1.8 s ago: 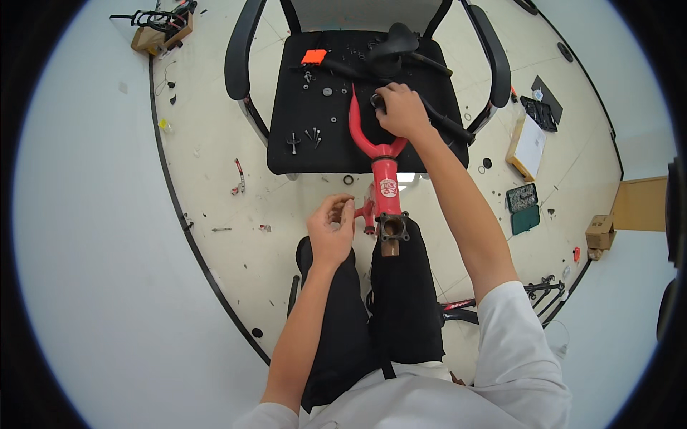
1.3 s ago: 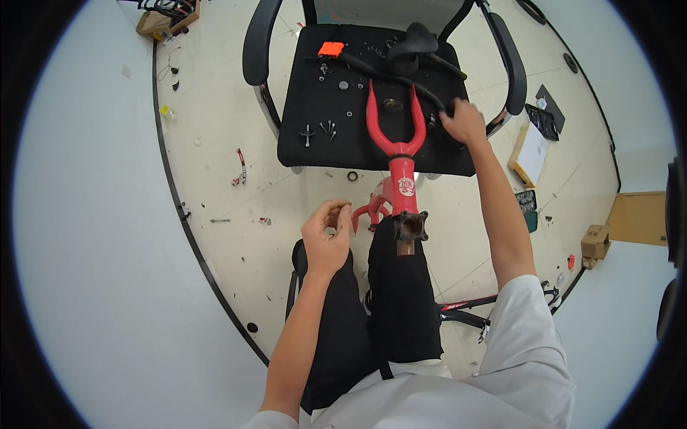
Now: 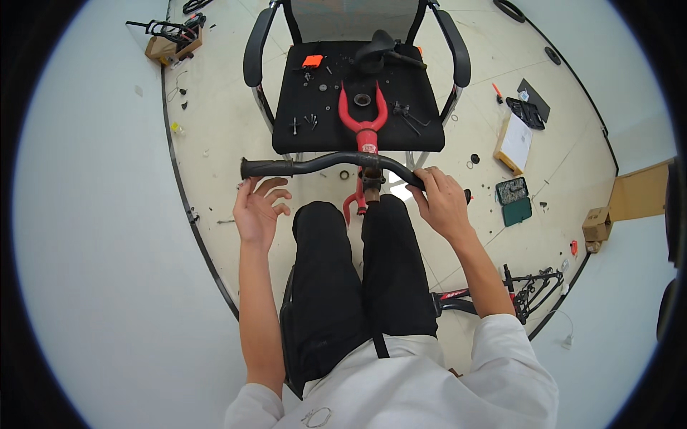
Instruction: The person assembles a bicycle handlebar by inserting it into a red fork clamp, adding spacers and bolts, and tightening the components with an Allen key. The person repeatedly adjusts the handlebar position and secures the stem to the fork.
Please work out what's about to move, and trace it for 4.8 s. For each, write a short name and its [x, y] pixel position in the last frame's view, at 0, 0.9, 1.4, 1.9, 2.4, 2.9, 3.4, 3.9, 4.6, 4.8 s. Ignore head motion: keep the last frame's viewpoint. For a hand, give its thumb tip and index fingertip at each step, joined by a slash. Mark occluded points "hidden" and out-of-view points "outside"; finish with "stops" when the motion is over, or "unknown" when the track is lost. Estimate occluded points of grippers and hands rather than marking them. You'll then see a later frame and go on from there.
black handlebar: [363, 159] [369, 171] [370, 172] [374, 171] [376, 173] [374, 175] [369, 175] stops
black stem faceplate: [400, 108] [400, 108] [400, 108] [400, 108] [400, 108] [400, 107] [399, 105] [399, 103] [375, 170] [374, 171]
left hand: [243, 179]/[270, 168] [268, 185]/[279, 181] [269, 187]/[271, 182] [368, 180]/[365, 163] [370, 182]/[365, 168] [374, 190]/[371, 171] [358, 190]/[355, 170] [351, 185]/[350, 169] stops
right hand: [410, 188]/[418, 173] [415, 186]/[420, 170] [411, 186]/[417, 165] [392, 182]/[390, 164] [394, 185]/[392, 169] [383, 102]/[387, 100] [401, 101]/[403, 92] [399, 113]/[402, 102] [387, 180]/[378, 158] [384, 181]/[376, 159]

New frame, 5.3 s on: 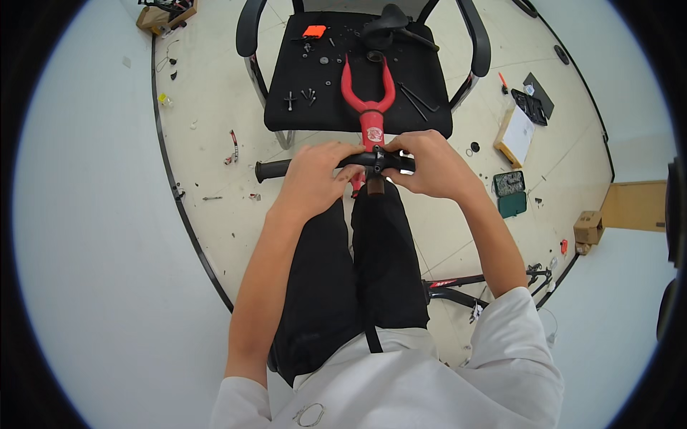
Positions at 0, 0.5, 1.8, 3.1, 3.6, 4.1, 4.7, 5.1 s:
stem bolt: hidden hidden [316, 98] [346, 87] [398, 148] [383, 149] stops
left hand: [359, 170]/[358, 151] [352, 172]/[353, 153] [377, 172]/[376, 144] [382, 177]/[383, 153] [374, 173]/[378, 148] [377, 175]/[380, 148] [378, 173]/[382, 150] [381, 167]/[382, 149]
right hand: [391, 172]/[388, 148] [384, 171]/[384, 150] [389, 176]/[384, 146] [359, 93]/[356, 85] [410, 149]/[401, 141] [397, 149]/[389, 145] [385, 150]/[388, 140] [387, 150]/[405, 149]

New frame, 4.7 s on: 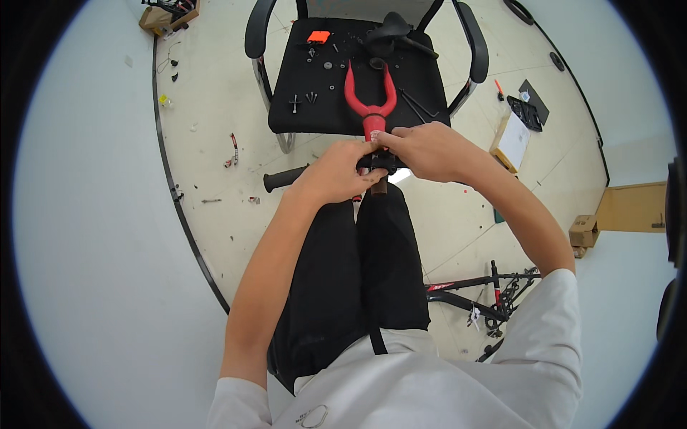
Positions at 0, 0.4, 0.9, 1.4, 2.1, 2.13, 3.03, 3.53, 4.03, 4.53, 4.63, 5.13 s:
stem bolt: [315, 98] [315, 98] [322, 93] [329, 89] [374, 141] [374, 141] [376, 148] [378, 146] [371, 151] [365, 150] [368, 148] [380, 149]
stem bolt: [311, 98] [311, 98] [311, 98] [311, 98] [311, 98] [311, 98] [311, 98] [311, 98] [336, 85] [400, 160] stops
left hand: [382, 174]/[384, 152] [384, 168]/[384, 151] [317, 106]/[318, 92] [325, 98]/[328, 93] [370, 139]/[371, 132] [371, 139]/[373, 133] [377, 150]/[373, 143] [379, 153]/[386, 140] [372, 156]/[374, 151] [362, 145]/[360, 142] [362, 145]/[362, 139] [382, 141]/[371, 138]
right hand: [388, 152]/[391, 143] [390, 152]/[406, 151] [449, 159]/[458, 166] [468, 175]/[474, 186] [418, 187]/[424, 194] [418, 190]/[423, 196] [425, 211]/[430, 215] [352, 86]/[355, 83] [339, 85]/[339, 82] [404, 163]/[408, 157] [404, 160]/[407, 153] [402, 166]/[399, 158]

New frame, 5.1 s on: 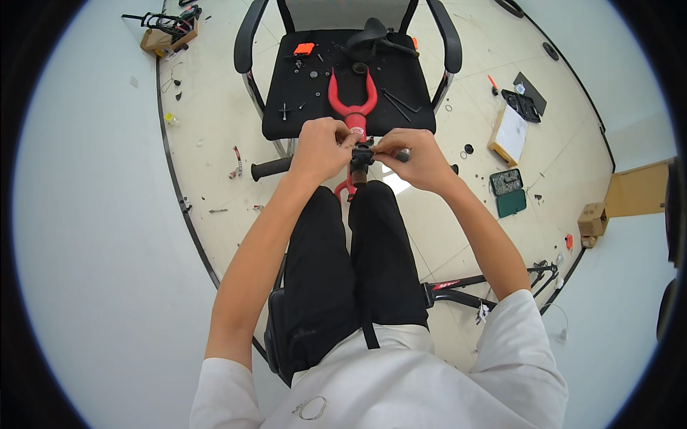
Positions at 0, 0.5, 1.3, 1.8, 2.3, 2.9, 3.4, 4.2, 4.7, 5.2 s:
stem bolt: [302, 106] [302, 106] [310, 104] [315, 103] [350, 153] [352, 154] [354, 155] hidden hidden hidden
left hand: [360, 136]/[350, 135] [355, 135]/[349, 132] [327, 107]/[318, 110] [310, 113]/[312, 109] [348, 160]/[350, 150] [359, 159]/[369, 151] [357, 158]/[361, 148] [361, 162]/[359, 151] [353, 158]/[359, 151] [359, 157]/[360, 146]
right hand: [380, 157]/[376, 150] [373, 162]/[383, 157] [377, 165]/[385, 158] [374, 172]/[385, 165] [367, 160]/[381, 157] [373, 159]/[374, 149] [370, 157]/[375, 145] [374, 160]/[379, 153] [379, 161]/[385, 154] [381, 160]/[382, 152]

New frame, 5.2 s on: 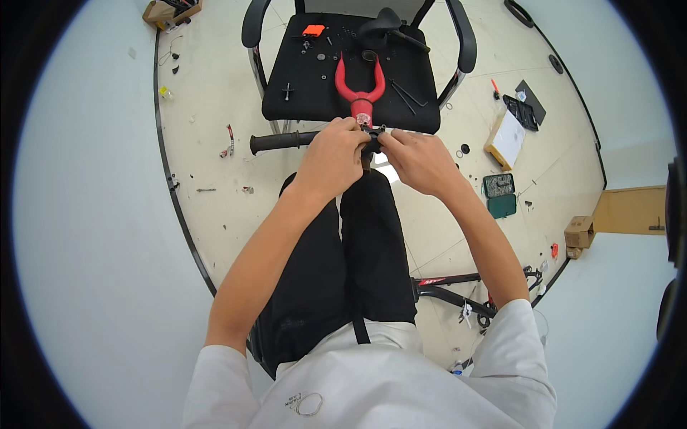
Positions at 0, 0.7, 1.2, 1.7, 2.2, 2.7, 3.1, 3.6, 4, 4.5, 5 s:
left hand: [366, 147]/[368, 135] [364, 146]/[364, 142] [351, 142]/[345, 144] [354, 145]/[348, 142] [357, 150]/[353, 140] [354, 150]/[349, 144] [353, 150]/[344, 147] stops
right hand: [387, 152]/[390, 144] [381, 151]/[387, 143] [374, 151]/[378, 142] [372, 150]/[375, 139] [375, 149]/[379, 140] [376, 145]/[385, 141] [378, 130]/[377, 126] [372, 128]/[376, 122] [364, 128]/[376, 126] [368, 132]/[377, 127] [362, 127]/[373, 124]

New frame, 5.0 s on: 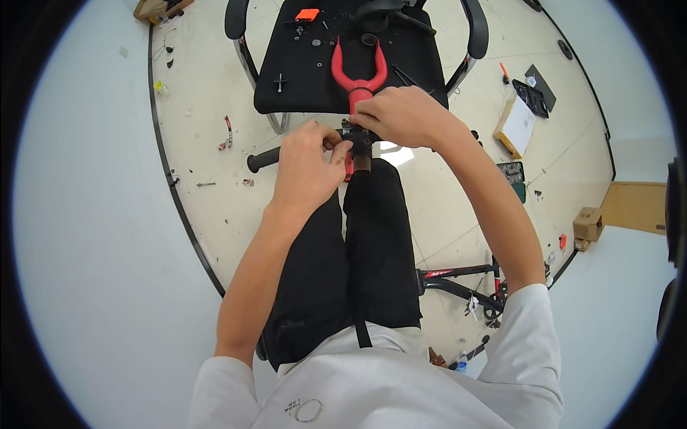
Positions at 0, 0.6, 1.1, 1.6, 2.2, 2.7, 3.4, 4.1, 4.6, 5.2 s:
left hand: [347, 146]/[336, 146] [341, 147]/[337, 143] [344, 146]/[335, 147] [346, 143]/[332, 146] [339, 148]/[336, 142] [343, 121]/[334, 120] [341, 117]/[327, 121] [335, 121]/[328, 119] [346, 134]/[343, 122] [371, 152]/[365, 131]
right hand: [360, 121]/[372, 117] [355, 119]/[371, 120] [361, 122]/[366, 115] [367, 121]/[360, 122] [368, 120]/[366, 117] [372, 150]/[365, 145] [368, 155]/[356, 137] [351, 147]/[361, 134] [363, 149]/[375, 140] [417, 100]/[422, 97]

